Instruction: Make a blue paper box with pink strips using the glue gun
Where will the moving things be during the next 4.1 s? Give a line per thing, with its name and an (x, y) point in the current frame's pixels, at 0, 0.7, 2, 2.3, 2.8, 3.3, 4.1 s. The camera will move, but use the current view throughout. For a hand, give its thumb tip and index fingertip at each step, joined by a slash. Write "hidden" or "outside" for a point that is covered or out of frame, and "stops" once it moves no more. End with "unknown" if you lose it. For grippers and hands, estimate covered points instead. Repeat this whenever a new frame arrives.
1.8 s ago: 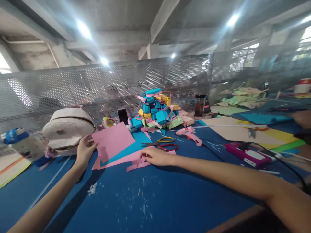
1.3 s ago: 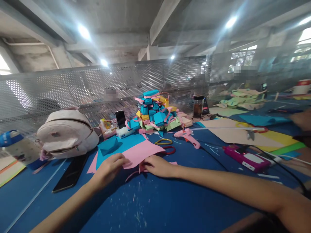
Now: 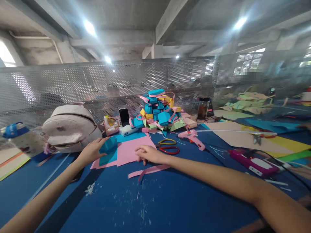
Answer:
blue folded paper box: (109, 145) (112, 131) (131, 142) stops
pink paper strip: (144, 172) (148, 172) (147, 171) (147, 171) (150, 185) (170, 222) (147, 185)
pink paper strip: (156, 168) (138, 174) (154, 172) (171, 172) (165, 168) (159, 173) hidden
left hand: (108, 148)/(109, 140) (112, 138)/(113, 127) (144, 171)/(141, 169) (141, 172)/(138, 171) (132, 192)/(135, 200) outside (150, 193)/(137, 208)
right hand: (136, 154)/(134, 153) (153, 179)/(149, 170) (156, 171)/(154, 170) (157, 167)/(155, 169) (153, 157)/(155, 161) (148, 169)/(149, 170) (153, 181)/(159, 186)

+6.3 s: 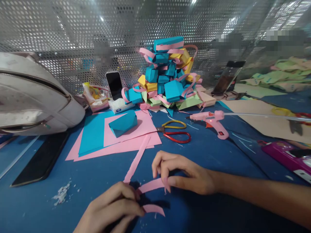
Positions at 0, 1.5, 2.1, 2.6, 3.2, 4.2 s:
pink paper strip: (152, 186) (156, 203) (147, 210) (154, 207) (143, 204) (150, 203)
right hand: (166, 186)/(170, 195) (174, 190)/(175, 195) (164, 200)/(161, 208) (162, 201)/(157, 204) (163, 201)/(157, 205) (160, 200)/(156, 205)

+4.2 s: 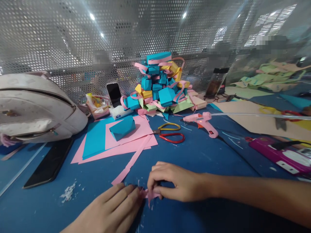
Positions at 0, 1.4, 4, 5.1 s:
pink paper strip: (146, 194) (144, 194) (147, 185) (145, 188)
left hand: (132, 222)/(145, 201) (124, 210)/(138, 198) unknown
right hand: (155, 192)/(152, 197) (154, 192)/(156, 197) (147, 180)/(146, 179) (154, 185)/(148, 191)

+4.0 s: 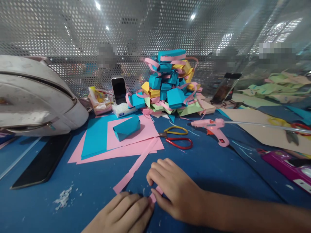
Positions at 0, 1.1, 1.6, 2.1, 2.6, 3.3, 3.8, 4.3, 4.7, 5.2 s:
pink paper strip: (155, 195) (154, 201) (152, 202) (145, 207) (145, 209) (147, 202) (157, 192) (152, 196) (150, 193) (148, 194)
right hand: (155, 189)/(153, 188) (164, 197)/(156, 203) (163, 204)/(155, 207) (163, 203)/(154, 207) (162, 202)/(154, 205) (161, 197)/(152, 190) (164, 170)/(159, 172) (200, 160)/(191, 159) (226, 152)/(221, 156) (224, 144)/(224, 152)

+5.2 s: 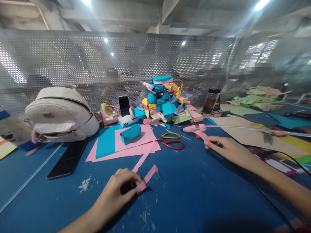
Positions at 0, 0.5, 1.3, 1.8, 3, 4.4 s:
pink paper strip: (148, 177) (146, 177) (142, 161) (137, 166) (139, 164) (138, 163)
pink hot glue gun: (198, 130) (198, 131) (187, 131) (165, 153) (168, 164) (167, 162)
left hand: (138, 187)/(142, 187) (134, 189)/(141, 190) (135, 171)/(138, 176) (132, 167)/(130, 176) (135, 169)/(130, 181) (131, 166)/(128, 178)
right hand: (204, 142)/(207, 149) (196, 136)/(199, 138) (182, 137)/(186, 145) (163, 159)/(164, 165) (166, 172)/(173, 176) (165, 168)/(172, 177)

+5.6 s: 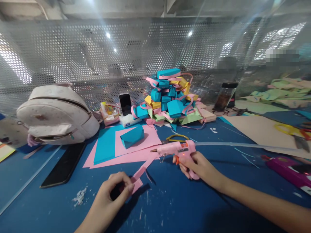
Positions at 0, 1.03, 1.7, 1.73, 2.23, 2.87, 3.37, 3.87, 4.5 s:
pink paper strip: (139, 173) (139, 175) (139, 177) (138, 177) (138, 178) (138, 177) (138, 177) (139, 178) (145, 188)
pink hot glue gun: (180, 150) (208, 156) (209, 158) (209, 158) (211, 161) (213, 167) (211, 167) (204, 164) (209, 166)
left hand: (133, 181)/(130, 193) (133, 183)/(132, 192) (134, 184)/(131, 194) (134, 184)/(131, 194) (134, 184)/(131, 195) (133, 184)/(131, 195) (134, 184)/(131, 195) (134, 184)/(133, 195) (138, 195)/(135, 205)
right hand: (178, 156)/(175, 163) (210, 162)/(206, 159) (219, 177)/(234, 182) (222, 176)/(236, 178) unknown

